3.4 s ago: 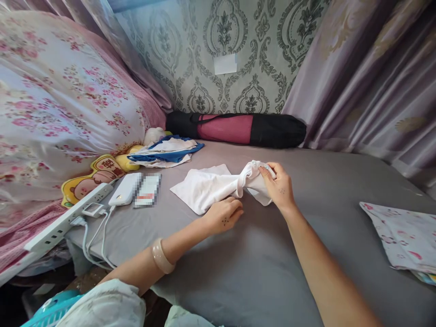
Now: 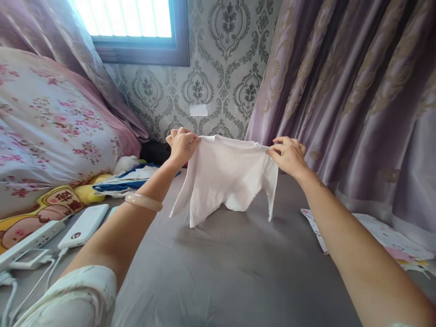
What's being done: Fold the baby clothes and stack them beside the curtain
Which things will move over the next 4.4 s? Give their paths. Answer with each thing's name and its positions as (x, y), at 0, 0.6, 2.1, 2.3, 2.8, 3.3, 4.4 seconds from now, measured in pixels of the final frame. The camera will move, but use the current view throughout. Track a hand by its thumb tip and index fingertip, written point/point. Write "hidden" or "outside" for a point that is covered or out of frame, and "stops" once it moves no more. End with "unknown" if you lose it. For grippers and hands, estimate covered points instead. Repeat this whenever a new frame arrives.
white long-sleeved baby shirt: (228, 175) (231, 166) (232, 166) (231, 167) (230, 168) (235, 167) (231, 168)
left hand: (199, 139)/(198, 141) (203, 136)/(205, 139) (204, 136)/(204, 138) (202, 134)/(203, 135) (202, 133)/(204, 134) (202, 131)/(204, 131) (202, 136)/(203, 138)
right hand: (266, 146)/(268, 152) (269, 144)/(267, 146) (265, 145)/(266, 148) (268, 141)/(268, 145) (273, 139)/(270, 140) (275, 138)/(271, 137) (271, 140)/(266, 142)

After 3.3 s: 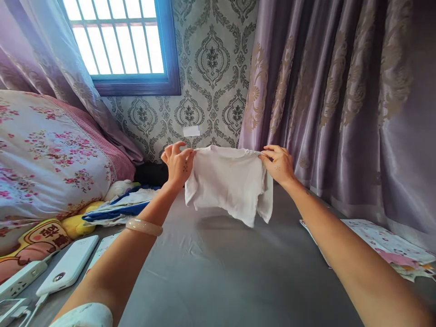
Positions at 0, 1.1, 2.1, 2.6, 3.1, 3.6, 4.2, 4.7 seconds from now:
white long-sleeved baby shirt: (228, 184) (224, 185) (232, 235) (230, 262) (226, 252) (223, 249) (222, 243) (223, 243)
left hand: (193, 153)/(195, 153) (194, 157)/(195, 159) (143, 181)/(153, 175) (188, 195)/(189, 195) (199, 201)/(199, 203) (198, 202)/(197, 205) (199, 202)/(198, 203) (217, 211)/(211, 205)
right hand: (261, 154)/(257, 154) (258, 156)/(255, 158) (315, 182)/(298, 178) (258, 196)/(256, 197) (250, 203)/(250, 205) (242, 204)/(243, 205) (242, 203)/(243, 203) (226, 210)/(229, 203)

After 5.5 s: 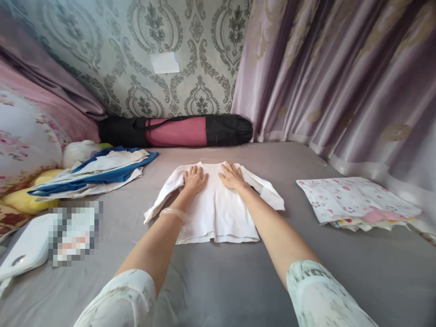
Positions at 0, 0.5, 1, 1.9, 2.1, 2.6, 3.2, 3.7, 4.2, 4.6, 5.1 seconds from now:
left hand: (207, 175)/(202, 169) (208, 177)/(209, 171) (224, 176)/(223, 176) (249, 183)/(248, 184) (249, 180)/(248, 184) (251, 178)/(249, 171) (257, 179)/(248, 169) (249, 179)/(245, 171) (253, 182)/(247, 171) (242, 171)/(239, 166) (234, 172)/(232, 166)
right hand: (220, 174)/(222, 165) (261, 181)/(263, 173) unknown

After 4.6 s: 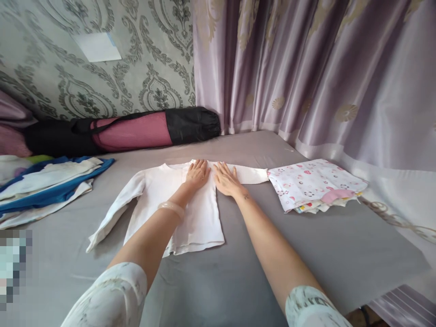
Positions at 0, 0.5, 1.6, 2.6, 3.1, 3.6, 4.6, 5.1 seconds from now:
left hand: (210, 168)/(208, 162) (202, 170)/(200, 163) (215, 174)/(214, 166) (217, 174)/(214, 166) (216, 174)/(215, 165) (199, 165)/(198, 160) (156, 168)/(163, 168) (165, 177)/(165, 168)
right hand: (216, 175)/(216, 165) (209, 181)/(208, 171) (218, 176)/(219, 169) (261, 167)/(258, 165) (245, 148)/(248, 147) (208, 145)/(211, 141) (163, 168)/(162, 170) (194, 169)/(198, 161)

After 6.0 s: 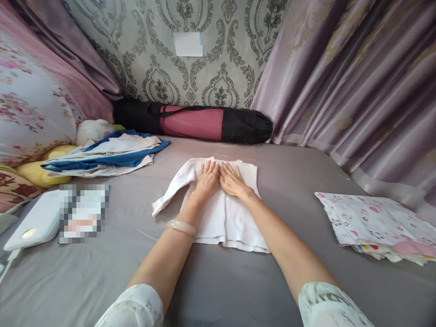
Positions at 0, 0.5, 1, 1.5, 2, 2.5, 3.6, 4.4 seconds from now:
white long-sleeved baby shirt: (223, 202) (223, 203) (223, 201) (226, 200) (223, 200) (225, 196) stops
left hand: (218, 176)/(220, 165) (220, 176)/(217, 168) (220, 176)/(216, 167) (218, 186)/(212, 174) (155, 184)/(159, 184) (162, 197)/(163, 196) (133, 165)/(136, 164) (138, 166)/(135, 166)
right hand: (221, 177)/(219, 167) (224, 176)/(225, 167) (242, 177)/(247, 169) (245, 177)/(249, 169) (233, 175)/(230, 170) (202, 170)/(196, 169) (191, 167)/(192, 162) (185, 167)/(192, 160)

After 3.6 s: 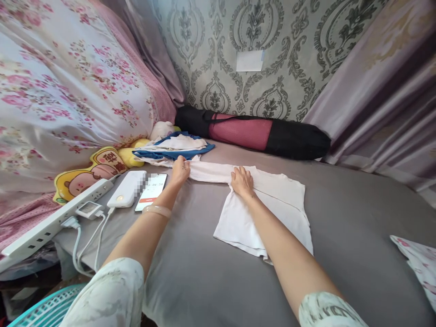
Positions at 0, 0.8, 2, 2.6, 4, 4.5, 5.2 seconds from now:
left hand: (187, 162)/(188, 162) (189, 164)/(186, 163) (185, 167)/(188, 164) (185, 166)/(187, 164) (221, 221)/(212, 220) (232, 202)/(226, 196) (221, 194)/(221, 202)
right hand: (233, 173)/(234, 168) (227, 172)/(233, 166) (217, 177)/(210, 179) (216, 175)/(218, 168) (312, 266)/(322, 277) (277, 242)/(272, 221) (235, 213)/(238, 195)

